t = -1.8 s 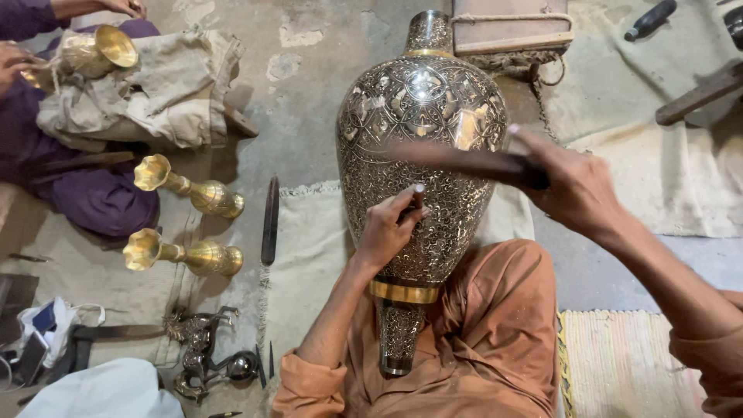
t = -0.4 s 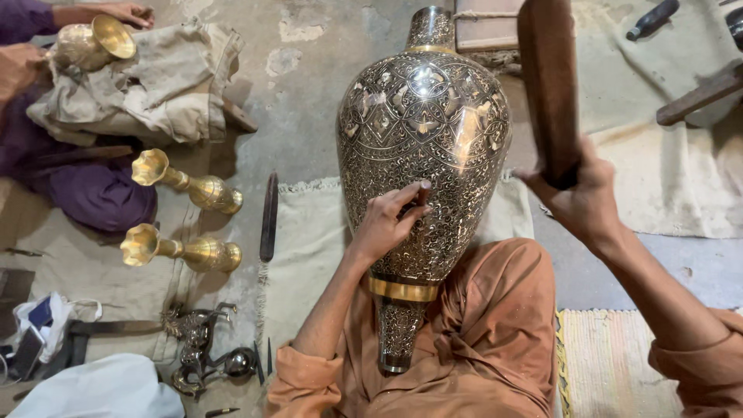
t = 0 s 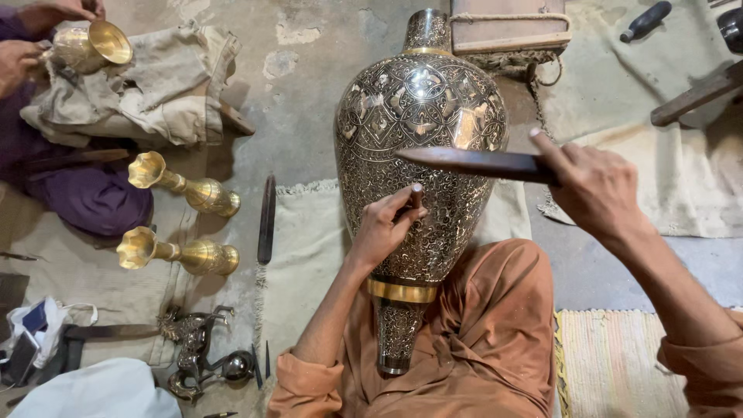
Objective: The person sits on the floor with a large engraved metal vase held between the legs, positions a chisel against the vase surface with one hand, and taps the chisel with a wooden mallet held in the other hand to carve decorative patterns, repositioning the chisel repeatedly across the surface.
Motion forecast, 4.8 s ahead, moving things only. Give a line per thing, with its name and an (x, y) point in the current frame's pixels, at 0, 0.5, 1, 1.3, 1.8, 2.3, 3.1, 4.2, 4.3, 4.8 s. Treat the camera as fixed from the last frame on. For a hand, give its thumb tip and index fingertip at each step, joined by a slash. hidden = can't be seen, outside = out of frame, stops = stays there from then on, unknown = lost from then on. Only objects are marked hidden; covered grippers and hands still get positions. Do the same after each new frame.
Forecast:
flat dark wooden mallet stick: (482, 164) (507, 137) (497, 139) (490, 145) (522, 134) (475, 163) (554, 251) (576, 208) (587, 188) (507, 194)
small engraving chisel: (417, 197) (417, 199) (421, 199) (422, 199) (421, 201) (422, 200) (318, 248) (422, 192) (425, 195) (430, 198)
left hand: (420, 209)/(424, 183) (420, 210)/(423, 184) (423, 212)/(424, 190) (423, 215)/(425, 191) (425, 215)/(429, 189) (424, 215)/(428, 189) (331, 239)/(322, 235) (429, 207)/(431, 179) (430, 212)/(434, 182) (428, 215)/(437, 190)
right hand: (546, 167)/(535, 133) (516, 182)/(520, 147) (525, 168)/(554, 117) (521, 171)/(546, 121) (513, 188)/(519, 156) (518, 189)/(531, 144) (525, 270)/(540, 276) (571, 270)/(568, 247) (563, 264)/(568, 239) (545, 226)/(542, 189)

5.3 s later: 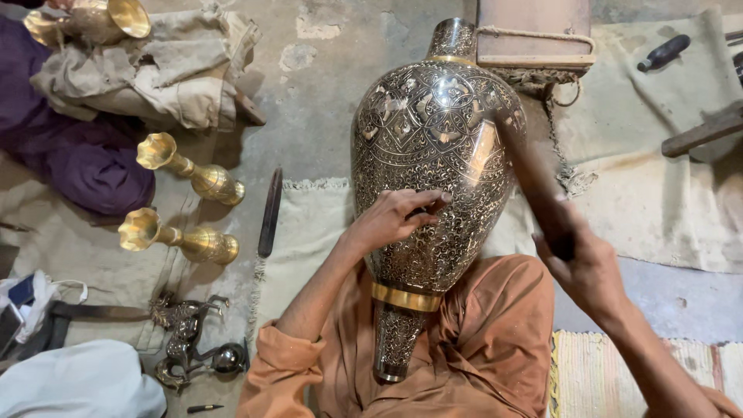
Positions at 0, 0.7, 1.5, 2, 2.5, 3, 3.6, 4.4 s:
flat dark wooden mallet stick: (533, 183) (556, 261) (552, 244) (528, 209) (548, 180) (512, 199) (501, 221) (526, 195)
small engraving chisel: (439, 204) (381, 234) (434, 234) (429, 222) (431, 219) (432, 221) (424, 220) (424, 218)
left hand: (434, 222)/(446, 199) (396, 246)/(389, 239) (432, 240)/(439, 222) (429, 234)/(437, 214) (425, 235)/(434, 210) (426, 234)/(436, 212) (427, 231)/(430, 208) (426, 232)/(430, 207)
right hand: (541, 239)/(565, 195) (547, 313)/(562, 294) (591, 298)/(601, 256) (549, 252)/(581, 207) (547, 240)/(580, 195) (550, 246)/(572, 207) (556, 264)/(552, 226) (550, 241)/(559, 200)

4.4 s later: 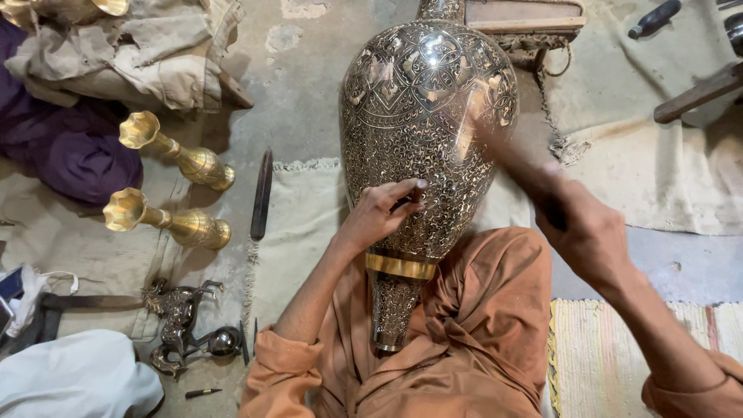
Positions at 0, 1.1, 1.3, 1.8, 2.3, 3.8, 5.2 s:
flat dark wooden mallet stick: (519, 163) (485, 173) (469, 188) (532, 166) (598, 160) (550, 237) (513, 230)
small engraving chisel: (418, 192) (421, 192) (420, 197) (427, 195) (429, 197) (324, 243) (400, 238)
left hand: (420, 207)/(423, 180) (418, 207)/(428, 180) (422, 206)/(429, 193) (416, 209)/(432, 186) (419, 210)/(436, 189) (337, 233)/(330, 227) (414, 239)/(408, 232)
right hand: (545, 208)/(553, 165) (532, 212)/(545, 171) (538, 215)/(522, 187) (530, 217)/(552, 181) (544, 216)/(587, 192) (549, 278)/(565, 252) (572, 264)/(572, 230)

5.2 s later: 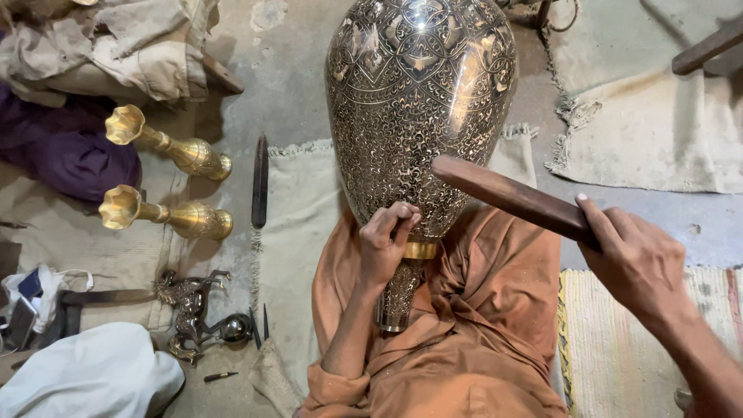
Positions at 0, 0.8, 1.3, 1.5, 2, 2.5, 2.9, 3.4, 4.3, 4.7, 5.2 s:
flat dark wooden mallet stick: (519, 201) (445, 206) (460, 187) (438, 202) (450, 173) (438, 193) (443, 190) (451, 185) (480, 202) (643, 114) (463, 172)
small engraving chisel: (402, 217) (396, 228) (398, 216) (397, 228) (400, 214) (403, 217) (402, 216) (406, 213) (411, 212) (390, 205) (394, 208)
left hand: (415, 216)/(409, 210) (408, 214)/(403, 206) (409, 215)/(407, 202) (410, 215)/(407, 205) (413, 215)/(407, 207) (410, 217)/(410, 206) (410, 218)/(411, 204) (412, 217)/(411, 203) (417, 213)/(416, 208) (407, 210)/(396, 193) (411, 208)/(404, 201)
right hand: (582, 232)/(582, 197) (546, 206)/(501, 180) (528, 208)/(526, 159) (525, 204)/(519, 157) (512, 207)/(511, 159) (528, 201)/(494, 168) (524, 206)/(505, 165) (521, 208)/(510, 168) (561, 215)/(541, 184) (601, 225)/(642, 185) (570, 167)/(540, 145)

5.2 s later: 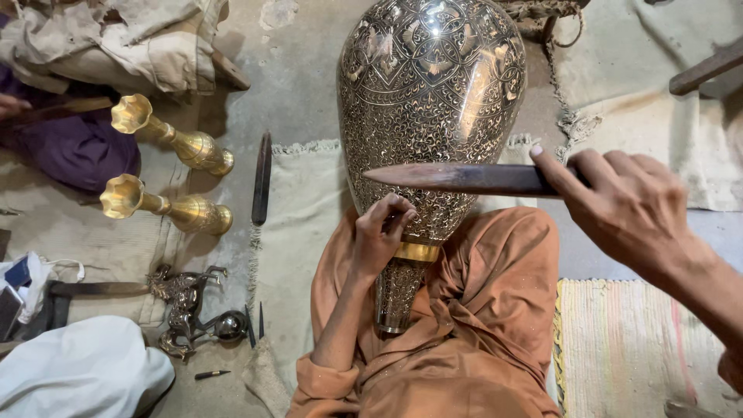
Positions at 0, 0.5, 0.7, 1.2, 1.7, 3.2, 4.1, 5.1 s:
flat dark wooden mallet stick: (467, 179) (464, 127) (443, 186) (439, 193) (446, 166) (449, 187) (541, 167) (465, 194)
right hand: (572, 178)/(544, 156) (531, 170)/(543, 128) (529, 179)/(496, 155) (525, 177)/(483, 161) (519, 170)/(527, 126) (529, 190)/(504, 167) (552, 216)/(579, 176) (539, 211)/(528, 174)

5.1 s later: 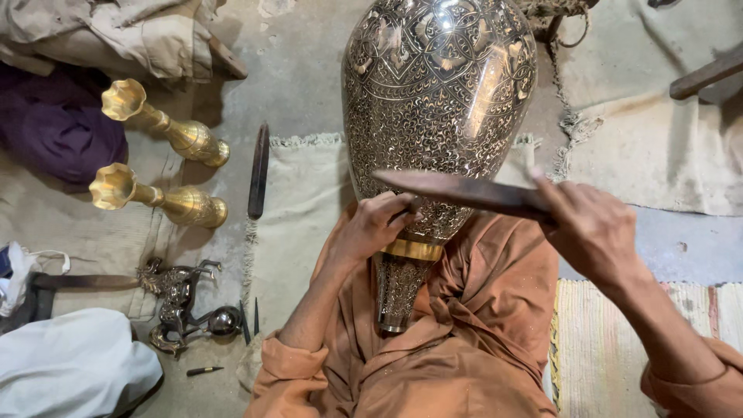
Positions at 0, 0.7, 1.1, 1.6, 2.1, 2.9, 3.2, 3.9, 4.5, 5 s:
flat dark wooden mallet stick: (467, 193) (487, 177) (492, 174) (475, 172) (426, 165) (427, 118) (424, 109) (418, 143) (440, 114) (424, 154)
small engraving chisel: (407, 210) (410, 206) (387, 201) (394, 206) stops
left hand: (415, 217)/(418, 202) (415, 216)/(417, 196) (409, 204)/(402, 196) stops
right hand: (540, 212)/(531, 174) (534, 196)/(557, 152) (570, 193)/(557, 156) (579, 171)/(542, 142) (526, 150)/(488, 125) (519, 142)/(515, 98) (507, 146)/(512, 96) (503, 164)/(481, 126) (499, 161)/(501, 110) (502, 160)/(496, 112)

